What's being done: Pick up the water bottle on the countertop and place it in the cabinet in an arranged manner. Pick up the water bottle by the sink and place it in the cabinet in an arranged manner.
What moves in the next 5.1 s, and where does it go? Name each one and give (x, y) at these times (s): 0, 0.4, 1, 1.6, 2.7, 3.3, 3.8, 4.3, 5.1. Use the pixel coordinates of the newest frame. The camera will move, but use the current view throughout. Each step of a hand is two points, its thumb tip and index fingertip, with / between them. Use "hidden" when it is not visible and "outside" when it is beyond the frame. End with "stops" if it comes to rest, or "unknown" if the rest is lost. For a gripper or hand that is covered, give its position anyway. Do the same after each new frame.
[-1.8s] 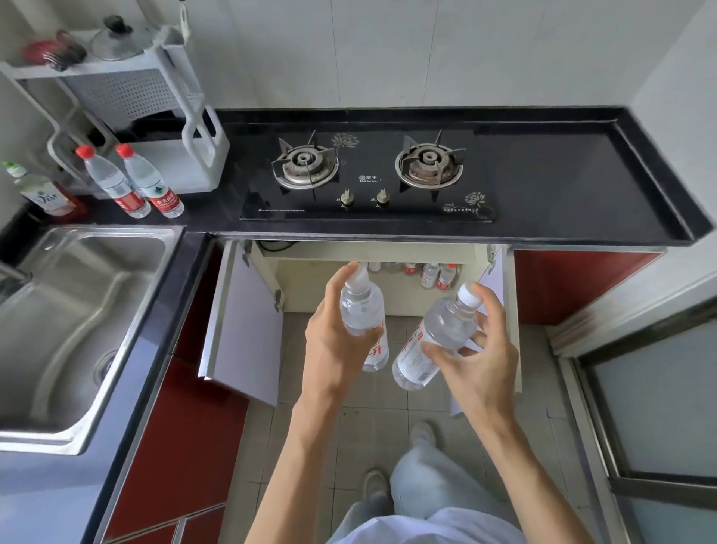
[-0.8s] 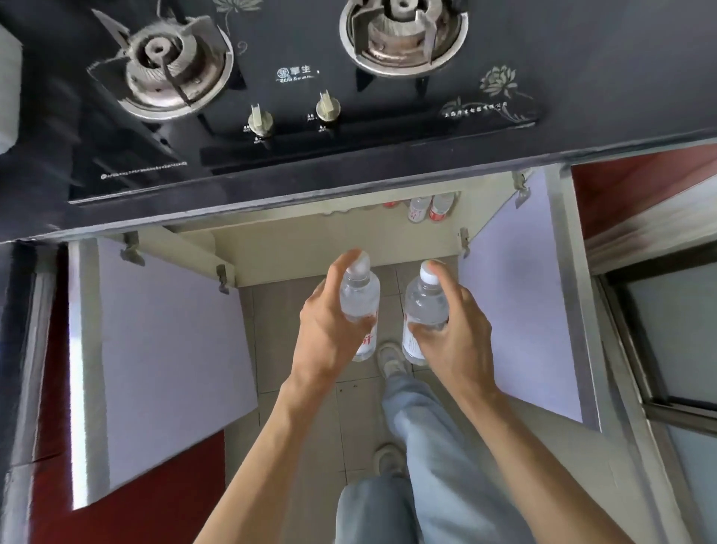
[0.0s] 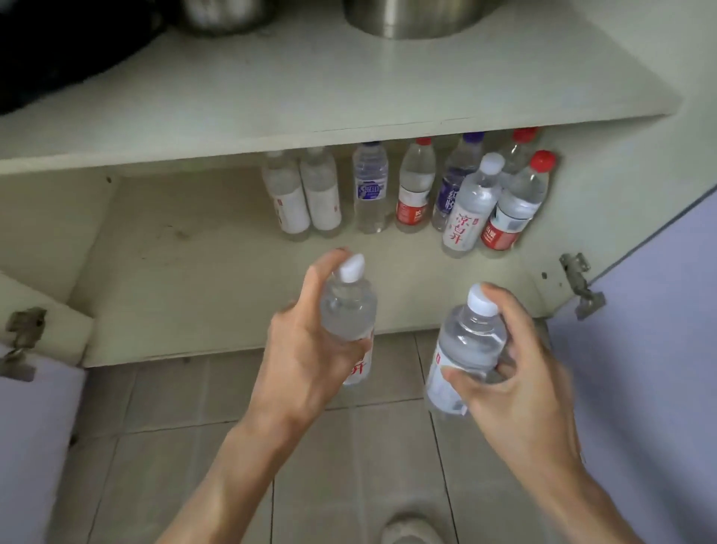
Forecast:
white-capped water bottle with white label: (348, 320) (375, 266) (377, 235) (377, 210) stops
white-capped water bottle with white label: (465, 351) (437, 269) (428, 239) (419, 210) stops
left hand: (366, 334)/(351, 253) (384, 286)/(378, 219) (390, 246)/(377, 186) (391, 225)/(373, 162) (368, 257)/(332, 230) unknown
right hand: (444, 369)/(474, 292) (421, 282)/(448, 218) (414, 246)/(437, 186) (410, 218)/(430, 159) (414, 258)/(414, 248) unknown

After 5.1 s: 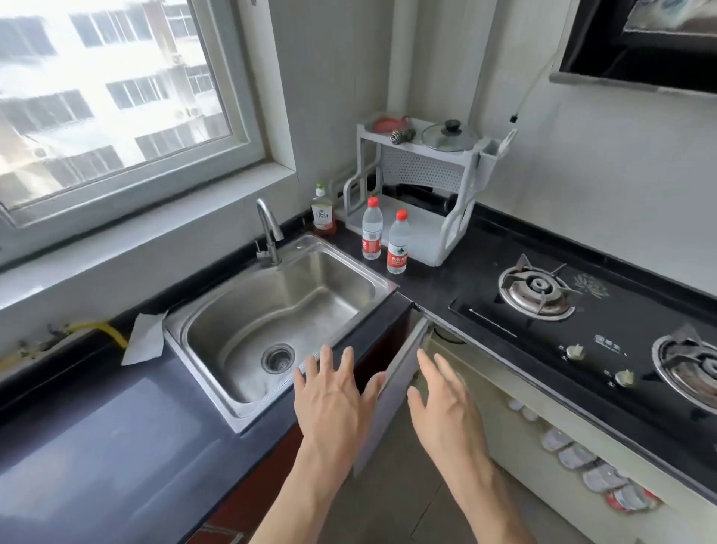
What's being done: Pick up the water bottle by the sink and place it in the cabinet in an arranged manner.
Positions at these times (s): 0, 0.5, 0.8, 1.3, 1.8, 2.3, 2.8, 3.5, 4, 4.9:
red-capped water bottle with red label: (372, 229) (372, 229) (372, 229) (373, 229) (373, 230) (367, 235) (360, 260) (394, 363) (557, 539) outside
red-capped water bottle with red label: (398, 242) (398, 242) (398, 242) (396, 242) (399, 245) (397, 237) (392, 263) (459, 385) outside outside
left hand: (382, 367)/(350, 345) (363, 273)/(344, 263) (380, 226)/(364, 209) (380, 226)/(372, 204) (382, 231)/(375, 201) (377, 232)/(367, 200) (373, 256)/(355, 215) (406, 382)/(417, 303) outside/(666, 517) outside
right hand: (413, 385)/(424, 344) (401, 292)/(409, 268) (402, 249)/(408, 217) (392, 244)/(401, 212) (392, 241)/(402, 212) (391, 235)/(401, 199) (378, 249)/(400, 215) (440, 391)/(465, 308) outside outside

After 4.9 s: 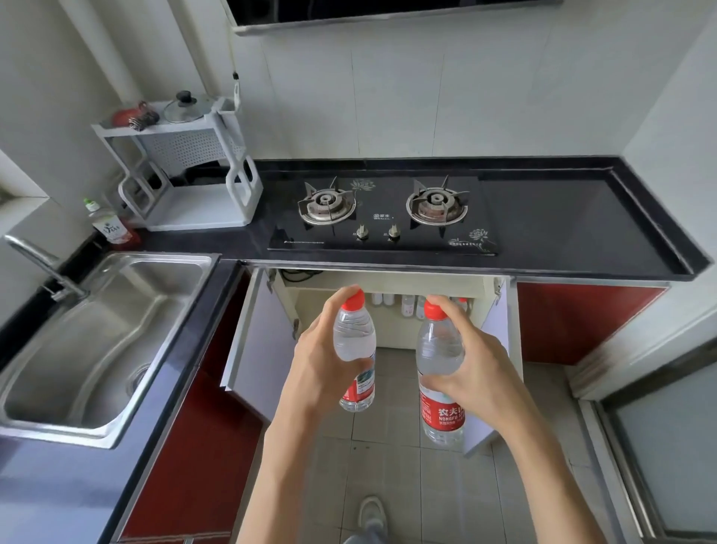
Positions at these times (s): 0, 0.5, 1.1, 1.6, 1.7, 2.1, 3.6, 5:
red-capped water bottle with red label: (355, 350) (345, 303) (362, 278) (364, 316) (365, 322) (370, 333) (376, 300) (373, 304)
red-capped water bottle with red label: (440, 372) (408, 319) (410, 279) (394, 317) (393, 323) (393, 337) (387, 300) (385, 303)
left hand: (368, 360)/(356, 286) (357, 322)/(352, 265) (367, 305)/(364, 261) (366, 336)/(369, 303) (366, 341)/(368, 309) (371, 346)/(374, 322) (382, 304)/(375, 284) (373, 319)/(361, 320)
right hand: (424, 379)/(428, 297) (402, 340)/(408, 277) (407, 309)/(414, 265) (395, 338)/(397, 304) (394, 342)/(396, 310) (394, 352)/(397, 324) (383, 302)/(389, 285) (382, 321)/(390, 327)

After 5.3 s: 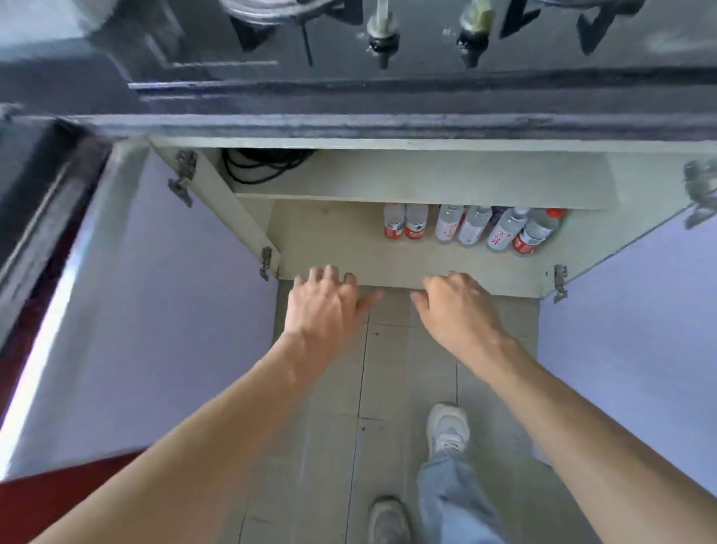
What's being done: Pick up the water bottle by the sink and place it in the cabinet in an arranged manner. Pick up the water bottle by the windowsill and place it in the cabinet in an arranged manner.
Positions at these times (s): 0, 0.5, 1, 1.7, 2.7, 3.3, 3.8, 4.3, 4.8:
right hand: (418, 289)/(433, 295) outside unknown

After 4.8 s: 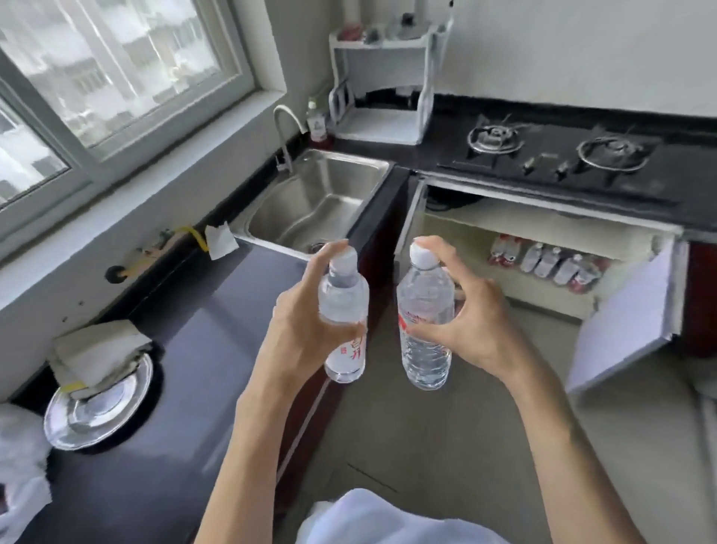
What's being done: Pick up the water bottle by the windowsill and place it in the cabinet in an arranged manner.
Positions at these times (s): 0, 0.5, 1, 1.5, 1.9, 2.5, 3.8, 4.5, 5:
white-capped water bottle with white label: (344, 315) (507, 252) (510, 170) (509, 143) (518, 132) (509, 184) (469, 262) (461, 252) (462, 249)
ribbed clear water bottle with white cap: (426, 316) (611, 269) (599, 172) (576, 145) (571, 136) (548, 180) (489, 264) (476, 255) (476, 246)
left hand: (360, 328)/(348, 245) (516, 271)/(548, 180) (518, 182)/(535, 113) (516, 152)/(532, 93) (525, 140)/(538, 87) (516, 188)/(523, 152) (473, 267)/(473, 245) (465, 257)/(464, 239) (466, 254)/(465, 235)
right hand: (410, 329)/(415, 243) (577, 277)/(650, 187) (580, 193)/(620, 119) (561, 166)/(591, 109) (558, 155)/(579, 110) (537, 199)/(551, 167) (484, 274)/(492, 252) (473, 257)/(483, 241) (473, 245)/(485, 229)

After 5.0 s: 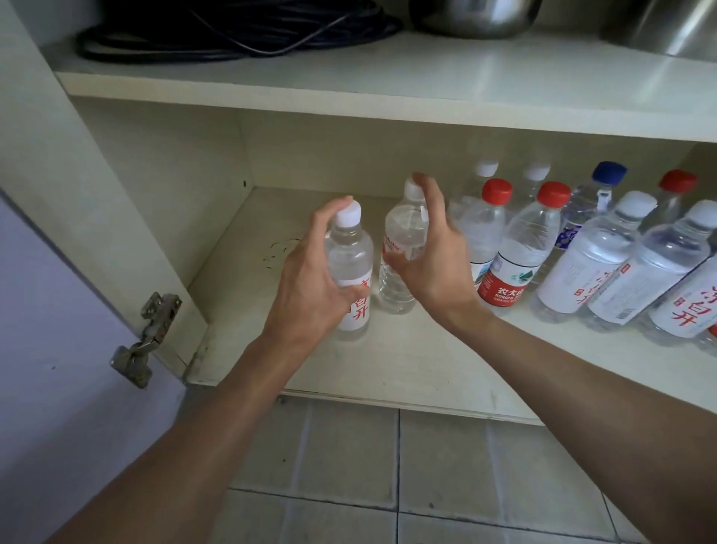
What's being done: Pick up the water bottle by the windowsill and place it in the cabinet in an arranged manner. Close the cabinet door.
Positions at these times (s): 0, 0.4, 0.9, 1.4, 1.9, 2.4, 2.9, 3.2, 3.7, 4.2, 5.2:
white-capped water bottle with white label: (350, 269) (351, 259) (350, 252) (351, 255) (350, 257) (406, 264) (421, 250) (422, 244) (428, 242) (427, 241) hidden
ribbed clear water bottle with white cap: (403, 247) (399, 228) (399, 215) (399, 218) (452, 199) (452, 199) (452, 199) (452, 199) (452, 199) (452, 199) hidden
left hand: (369, 288)/(350, 204) (369, 277)/(351, 195) (366, 273)/(350, 191) (370, 273)/(351, 196) (367, 273)/(346, 194) (417, 280)/(406, 202) (437, 267)/(423, 189) (434, 261)/(428, 180) (433, 265)/(432, 174) (430, 324)/(380, 310) unknown
right hand: (387, 250)/(421, 174) (387, 233)/(419, 155) (387, 223)/(415, 145) (403, 228)/(417, 142) (439, 276)/(458, 261) (541, 307)/(547, 296) (561, 351)/(569, 331) (556, 361)/(559, 342) (543, 367)/(542, 352) (527, 307)/(528, 299) unknown

